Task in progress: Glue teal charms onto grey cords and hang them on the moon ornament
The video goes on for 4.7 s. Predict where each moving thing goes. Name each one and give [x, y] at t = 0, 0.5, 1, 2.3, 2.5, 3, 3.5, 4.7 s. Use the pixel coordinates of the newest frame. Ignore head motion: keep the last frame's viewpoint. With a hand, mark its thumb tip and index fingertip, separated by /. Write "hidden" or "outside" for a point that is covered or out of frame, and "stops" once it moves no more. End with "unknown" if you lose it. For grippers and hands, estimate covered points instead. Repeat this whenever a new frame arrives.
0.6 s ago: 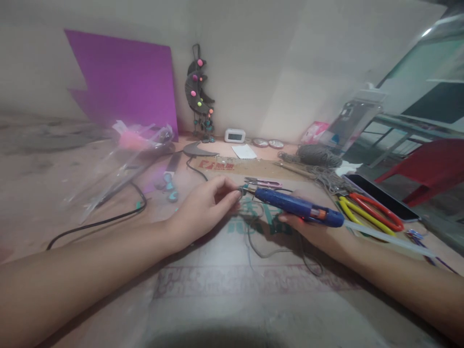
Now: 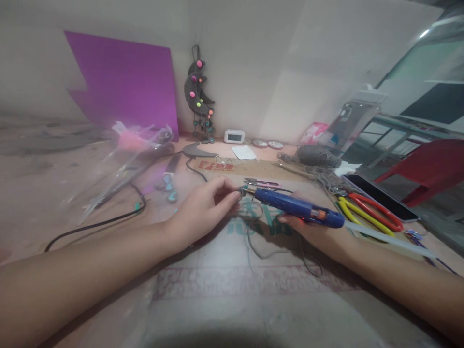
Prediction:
blue hot glue gun: [294, 207] [294, 206] [294, 207] [275, 131] [266, 136] [265, 149] [262, 161] [259, 143]
right hand: [279, 213]/[286, 216] [279, 214]/[284, 215] [278, 213]/[286, 215] [268, 142]/[272, 141] [261, 148]/[264, 145] [281, 141]/[283, 142] [276, 160]/[267, 153] [273, 152]/[271, 153]

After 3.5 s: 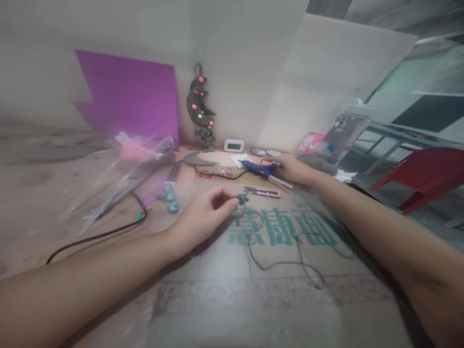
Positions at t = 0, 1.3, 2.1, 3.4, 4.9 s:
blue hot glue gun: [261, 169] [257, 152] stops
right hand: [274, 169]/[265, 162] [271, 161]/[269, 162] [245, 210]/[249, 200] [246, 204]/[251, 211] [245, 208]/[245, 210]

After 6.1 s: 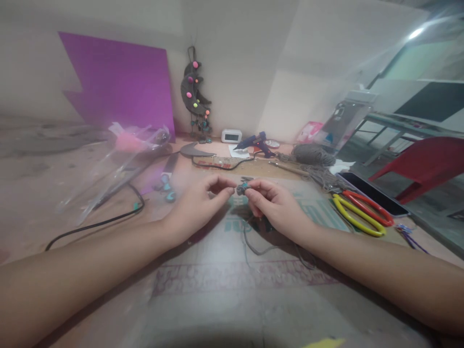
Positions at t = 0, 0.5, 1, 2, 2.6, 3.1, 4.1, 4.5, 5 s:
blue hot glue gun: [256, 143] [256, 143] [256, 143] [256, 143] [256, 143] [266, 149] [311, 178] [285, 199] [280, 202]
left hand: [233, 189]/[236, 190] [237, 190]/[234, 198] [237, 191]/[235, 197] [236, 192]/[232, 196] stops
right hand: [245, 191]/[243, 193] [242, 194]/[242, 197] [243, 194]/[243, 197] [243, 197]/[242, 186] [275, 161]/[273, 157] unknown

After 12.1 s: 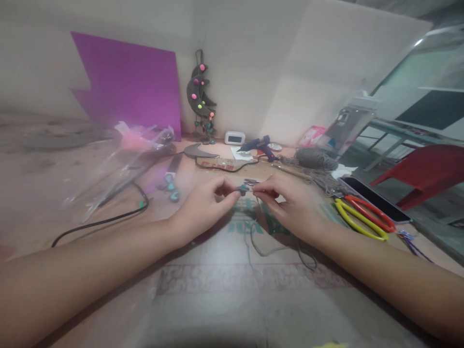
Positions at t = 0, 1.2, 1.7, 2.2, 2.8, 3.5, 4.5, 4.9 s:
left hand: [239, 193]/[235, 198] [240, 196]/[235, 200] [240, 194]/[236, 199] [240, 196]/[237, 200] [242, 195]/[238, 200] [241, 194]/[236, 199] [244, 198]/[245, 202] [248, 205]/[247, 202]
right hand: [257, 192]/[255, 193] [252, 202]/[253, 190] [254, 198]/[254, 196] [253, 197]/[255, 201] [252, 195]/[258, 206] [252, 193]/[252, 204] [252, 197]/[252, 202] [249, 196]/[249, 201]

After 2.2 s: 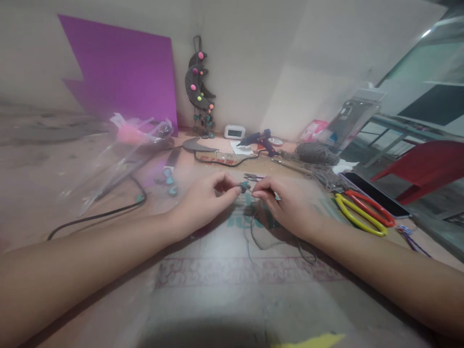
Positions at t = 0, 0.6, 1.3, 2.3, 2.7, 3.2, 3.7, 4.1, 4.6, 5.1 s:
left hand: [240, 190]/[236, 194] [241, 190]/[237, 194] [241, 189]/[236, 193] [243, 193]/[245, 196] [247, 199]/[247, 196] [241, 194]/[241, 197] [239, 194]/[240, 199] [242, 192]/[243, 197] [245, 193]/[245, 201] [242, 189]/[240, 196]
right hand: [253, 191]/[255, 196] [252, 189]/[258, 200] [251, 187]/[252, 198] [252, 191]/[252, 196] [249, 190]/[249, 195] [247, 191]/[244, 197] [251, 191]/[254, 191] [249, 190]/[247, 188] [249, 191]/[249, 188] [254, 188]/[255, 195]

